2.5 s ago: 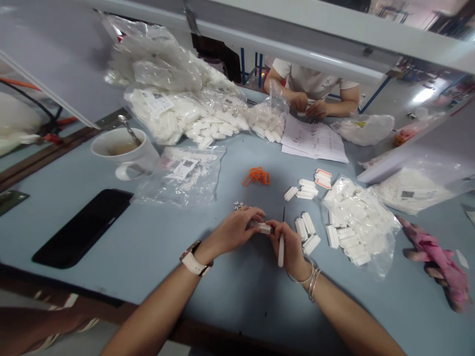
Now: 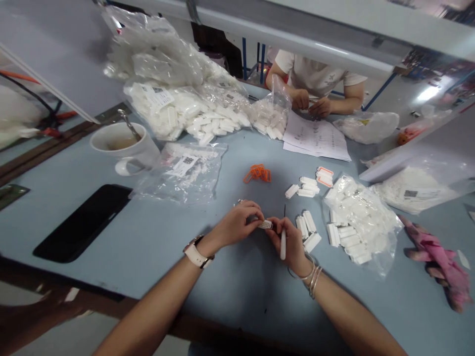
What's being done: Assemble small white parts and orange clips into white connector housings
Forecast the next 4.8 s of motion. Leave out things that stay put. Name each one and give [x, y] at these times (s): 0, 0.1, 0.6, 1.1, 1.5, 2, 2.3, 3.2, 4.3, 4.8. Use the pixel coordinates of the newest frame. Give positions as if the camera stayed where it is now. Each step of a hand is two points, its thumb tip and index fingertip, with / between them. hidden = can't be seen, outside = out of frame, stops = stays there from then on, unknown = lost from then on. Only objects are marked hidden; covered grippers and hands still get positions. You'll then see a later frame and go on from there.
left hand: [260, 221]/[263, 224] [261, 222]/[263, 223] [263, 225]/[265, 226] [238, 197]/[244, 197] [240, 200]/[241, 203] [252, 209]/[255, 211] [261, 219]/[264, 223] [260, 221]/[263, 215] [262, 222]/[263, 224] [263, 223]/[263, 227]

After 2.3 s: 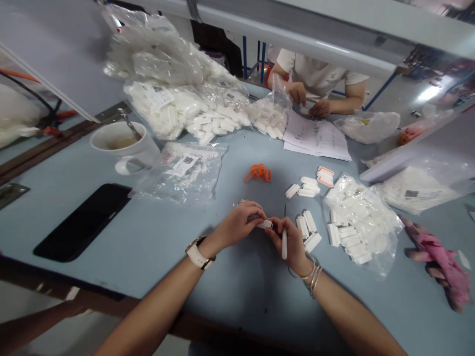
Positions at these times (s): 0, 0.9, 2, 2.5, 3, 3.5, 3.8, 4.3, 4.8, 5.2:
left hand: [262, 219]/[265, 223] [261, 221]/[263, 215] [262, 222]/[263, 224] [263, 223]/[263, 227] [263, 228]/[263, 224] [236, 199]/[238, 201] [239, 206]/[239, 211] [259, 218]/[259, 223] [265, 223]/[264, 228] [265, 225]/[264, 223]

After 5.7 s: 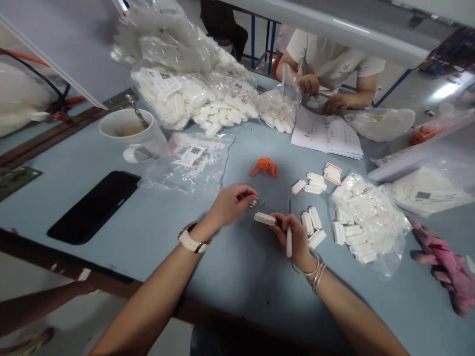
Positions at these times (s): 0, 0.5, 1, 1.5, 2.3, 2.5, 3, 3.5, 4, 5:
left hand: [255, 197]/[256, 199] [246, 199]/[243, 203] [265, 212]/[265, 215] [272, 218]/[271, 221] [270, 220]/[271, 218] [263, 202]/[264, 203] [246, 197]/[244, 199] [244, 196]/[244, 199] [253, 202]/[252, 204] [258, 211]/[259, 214]

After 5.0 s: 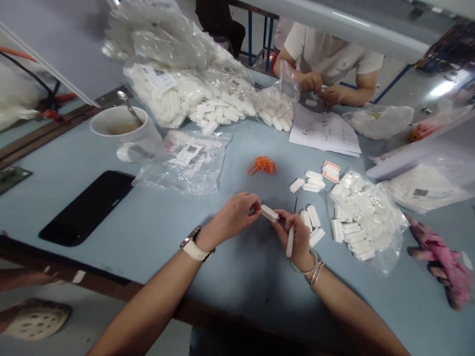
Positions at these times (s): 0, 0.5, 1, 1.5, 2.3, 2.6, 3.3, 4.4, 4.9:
left hand: [256, 210]/[257, 212] [260, 210]/[262, 204] [266, 213]/[264, 211] [263, 213]/[264, 209] [247, 200]/[245, 205] [257, 208]/[259, 210] [260, 212]/[261, 214] [249, 202]/[250, 204] [250, 203]/[250, 209]

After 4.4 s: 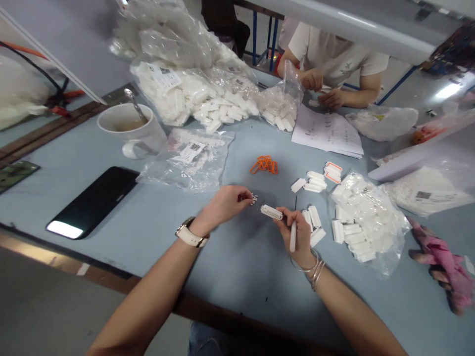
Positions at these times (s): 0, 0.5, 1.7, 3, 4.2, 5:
left hand: [250, 201]/[252, 203] [252, 202]/[252, 208] [264, 211]/[266, 214] [267, 219]/[268, 218] [249, 196]/[254, 196] [240, 199]/[243, 202]
right hand: [277, 219]/[290, 225] [276, 219]/[290, 225] [276, 219]/[288, 225] [280, 218]/[285, 222] [275, 221]/[281, 224] [275, 222]/[280, 225]

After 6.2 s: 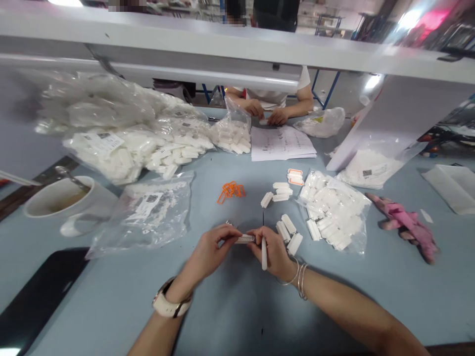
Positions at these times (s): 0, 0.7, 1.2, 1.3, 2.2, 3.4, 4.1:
left hand: [237, 235]/[242, 239] [235, 234]/[240, 232] [239, 237]/[244, 235] [239, 237]/[244, 235] [242, 241]/[243, 227] [213, 232]/[217, 232] [236, 234]/[239, 237]
right hand: [252, 246]/[258, 245] [253, 239]/[261, 242] [254, 241]/[259, 247] [254, 242]/[260, 247] [250, 245]/[254, 257] [250, 237]/[263, 239] [250, 240]/[261, 241]

